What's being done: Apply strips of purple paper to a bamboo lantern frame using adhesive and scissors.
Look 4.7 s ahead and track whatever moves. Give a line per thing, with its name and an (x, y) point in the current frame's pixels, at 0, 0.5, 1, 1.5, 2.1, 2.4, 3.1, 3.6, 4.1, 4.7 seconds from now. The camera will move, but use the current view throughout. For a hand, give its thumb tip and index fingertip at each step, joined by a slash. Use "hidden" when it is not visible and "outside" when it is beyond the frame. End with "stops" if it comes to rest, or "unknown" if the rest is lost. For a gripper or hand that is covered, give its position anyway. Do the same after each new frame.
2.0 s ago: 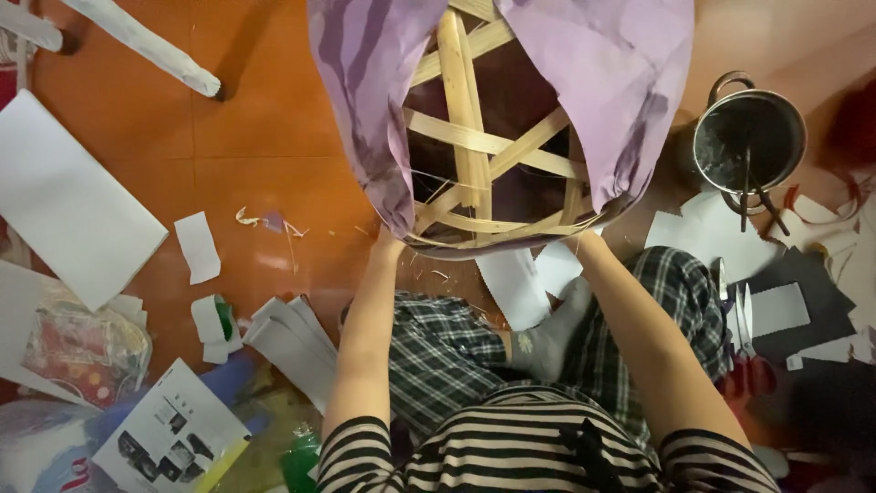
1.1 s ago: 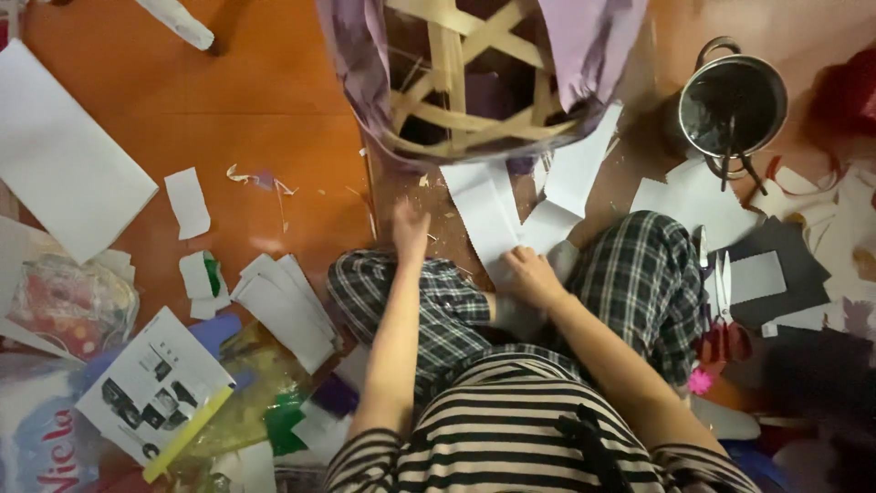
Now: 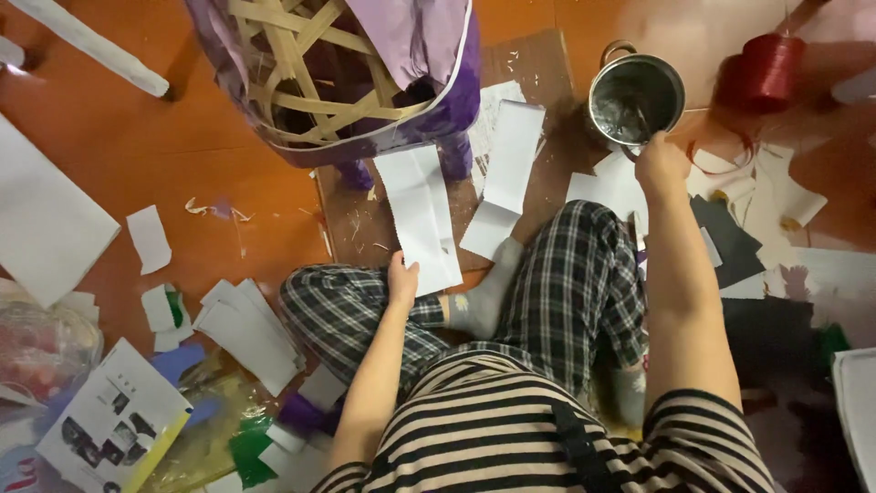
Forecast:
glue brush: (639, 126) (604, 147) (507, 247) (399, 177) (425, 269) (593, 196) (613, 145) stops
wide purple paper strip with white back: (419, 219) (417, 218) (416, 213) (411, 212) (401, 204) (392, 203) (388, 210) (348, 240) (355, 134) (363, 136)
left hand: (418, 262)/(409, 249) (407, 252)/(410, 248) (427, 262)/(423, 252) (431, 267)/(437, 261) (396, 230)/(413, 226) (386, 226)/(409, 216) (362, 231)/(350, 194) (299, 250)/(284, 251) (208, 186)/(210, 180) (183, 95)/(220, 91)
right hand: (646, 148)/(663, 134) (602, 169)/(597, 170) (517, 259)/(507, 246) (435, 226)/(420, 188) (473, 306)/(459, 278) (598, 207)/(586, 225) (425, 211)/(413, 193) (426, 233)/(412, 221) (511, 76)/(507, 66) (453, 23)/(443, 23)

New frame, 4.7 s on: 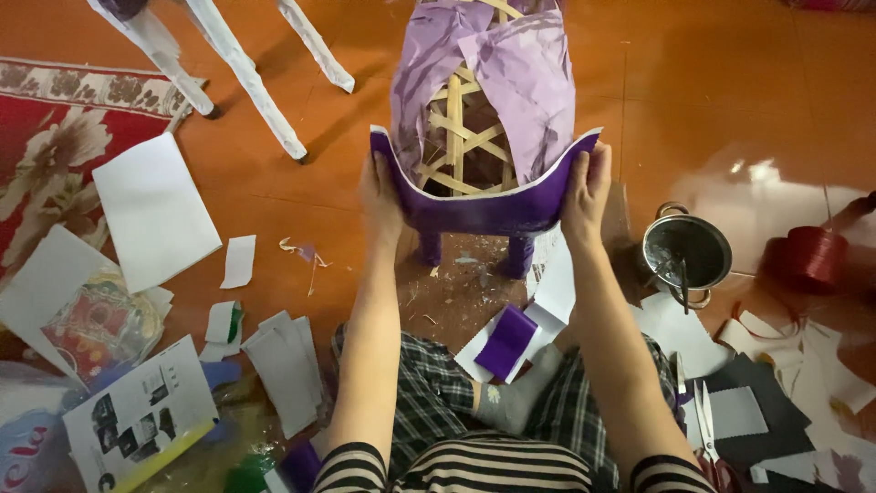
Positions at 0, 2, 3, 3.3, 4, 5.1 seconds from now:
wide purple paper strip with white back: (486, 214) (507, 189) hidden hidden hidden hidden
purple paper strip with zigzag edge: (307, 459) (307, 459) (303, 433) (303, 428) (244, 428) (530, 332)
right hand: (583, 152)/(575, 150) (600, 186)/(590, 171) (590, 292)/(592, 308) (586, 292)/(590, 313) (574, 293)/(575, 305) (598, 296)/(593, 281)

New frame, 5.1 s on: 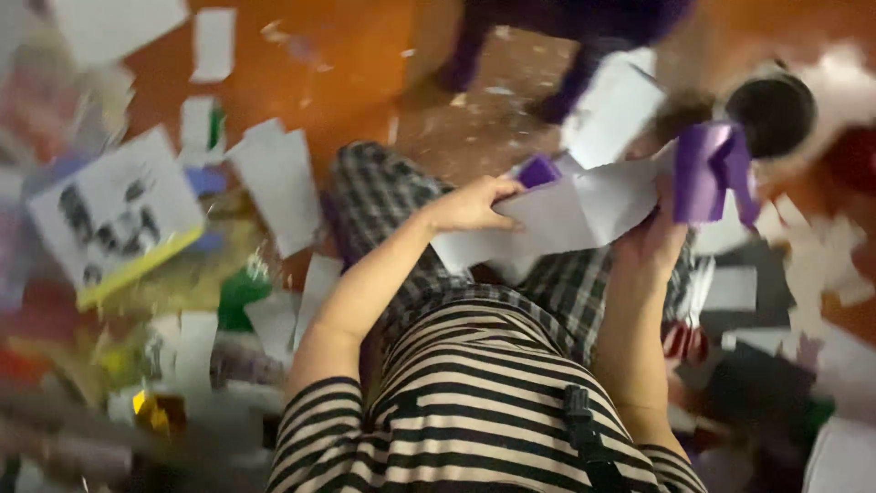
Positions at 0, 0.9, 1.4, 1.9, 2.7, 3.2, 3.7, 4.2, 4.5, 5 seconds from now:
purple paper strip with zigzag edge: (582, 208) (781, 187) (739, 211) (733, 225) (636, 212) (625, 244) (627, 261) (629, 255) (647, 200) (665, 205)
red-handled scissors: (688, 322) (688, 322) (688, 322) (705, 338) (699, 336) (623, 348) (617, 326) (615, 310) (687, 330) (731, 372)
left hand: (517, 234)/(535, 192) (758, 124)/(797, 93) (711, 154)/(769, 114) (644, 175)/(669, 150) (591, 169)/(613, 149) (599, 199)/(626, 180) (582, 242)/(622, 217) (596, 240)/(640, 215) (626, 175)/(658, 130) (647, 169)/(668, 167)
right hand: (669, 177)/(666, 157) (664, 238)/(667, 230) (749, 188)/(774, 146) (694, 348)/(703, 349) (672, 351)/(713, 336) (624, 361)/(617, 337) (594, 342)/(597, 321) (592, 330)/(598, 316) (675, 324)/(682, 320) (700, 289)/(721, 276)

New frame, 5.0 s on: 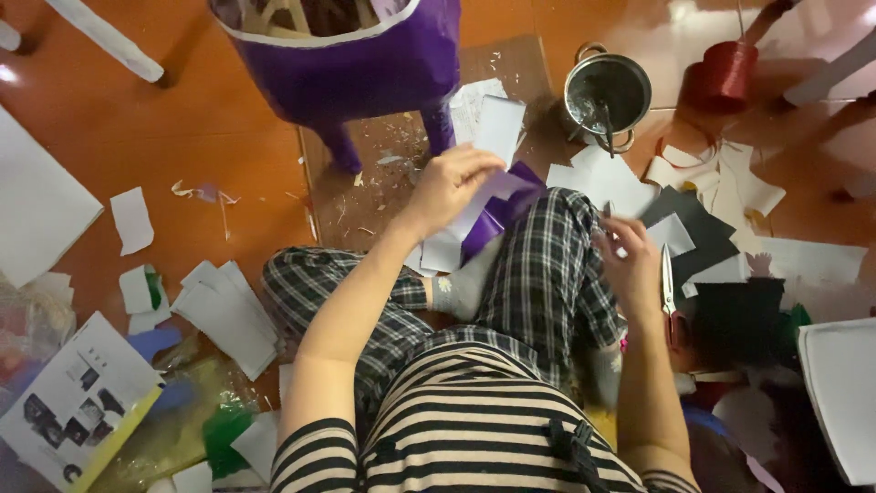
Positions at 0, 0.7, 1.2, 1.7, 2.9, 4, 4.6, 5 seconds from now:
purple paper strip with zigzag edge: (486, 194) (531, 160) (474, 220) (412, 290) (419, 264) (417, 273) (415, 288) (434, 265)
left hand: (491, 170)/(504, 162) (422, 242)/(423, 231) (310, 254)/(317, 242) (317, 363)/(324, 363) (433, 255)/(435, 256) (427, 229)/(439, 246) (433, 245)/(442, 259) (446, 231)/(454, 242)
right hand: (596, 244)/(606, 226) (603, 138)/(603, 128) (608, 186)/(605, 179) (498, 228)/(489, 230) (482, 200)/(469, 180) (442, 218)/(442, 224) (466, 191)/(464, 192) (460, 199)/(463, 210)

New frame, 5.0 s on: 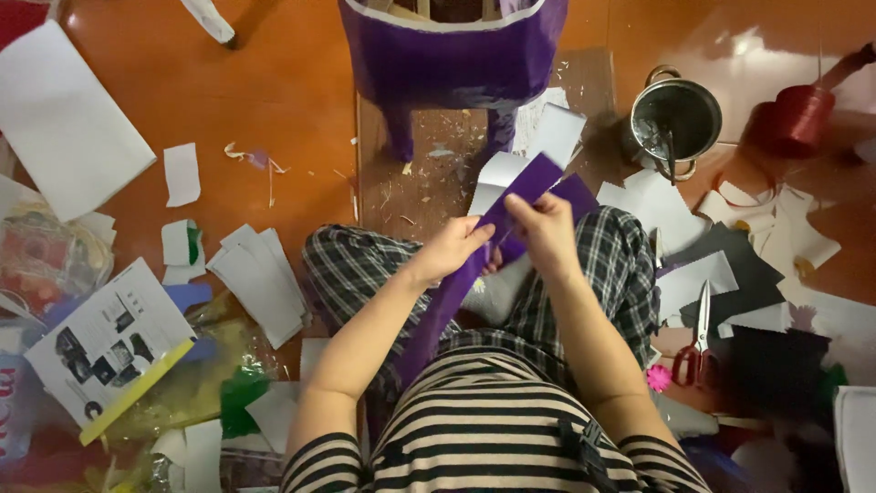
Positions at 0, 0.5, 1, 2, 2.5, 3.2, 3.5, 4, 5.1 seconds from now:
purple paper strip with zigzag edge: (475, 260) (522, 216) (568, 185) (424, 217) (367, 229) (360, 215) (337, 218) (294, 225) (281, 203)
red-handled scissors: (699, 344) (699, 344) (699, 344) (699, 344) (705, 318) (626, 314) (487, 316) (445, 314) (443, 318)
left hand: (492, 228)/(498, 241) (495, 237)/(503, 248) (505, 232)/(515, 247) (482, 250)/(458, 206) (350, 203)/(348, 191) (314, 188)/(323, 183) (287, 194)/(301, 190) (264, 206)/(270, 178) (279, 201)/(297, 199)
right hand: (512, 198)/(512, 209) (516, 199)/(513, 203) (521, 205)/(523, 199) (484, 246)/(481, 229) (688, 325)/(691, 313) (632, 294)/(606, 304) (536, 329)/(493, 324) (494, 306)/(457, 319) (467, 323)/(446, 320)

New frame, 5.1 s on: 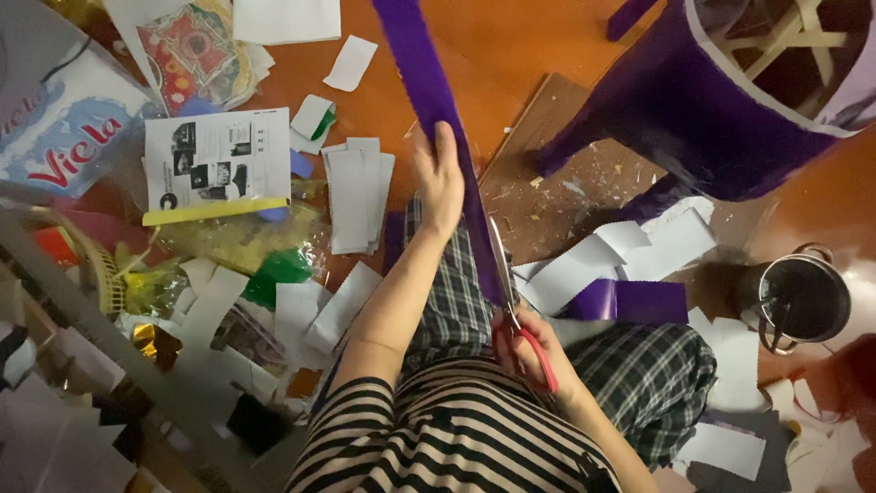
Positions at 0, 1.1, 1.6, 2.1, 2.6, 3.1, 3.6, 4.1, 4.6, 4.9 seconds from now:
purple paper strip with zigzag edge: (441, 130) (508, 219) (518, 202) (543, 220) (545, 223) (527, 183) (578, 260) (484, 214) (487, 204) (484, 203)
red-handled scissors: (513, 318) (530, 299) (530, 300) (557, 294) (550, 297) (625, 331) (780, 251) (608, 290) (520, 310) (516, 306)
left hand: (443, 127)/(453, 136) (496, 172)/(509, 184) (521, 181)/(527, 174) (543, 225)/(549, 218) (545, 227)/(549, 222) (529, 185)/(531, 181) (558, 312)/(572, 293) (475, 182)/(501, 182) (475, 148)/(500, 145) (469, 143)/(499, 142)
right hand: (517, 337)/(492, 321) (518, 311)/(508, 296) (535, 325)/(502, 299) (557, 312)/(517, 265) (543, 304)/(517, 277) (615, 362)/(594, 323) (656, 228)/(710, 212) (574, 284)/(581, 257) (499, 326)/(509, 296) (496, 319)/(506, 303)

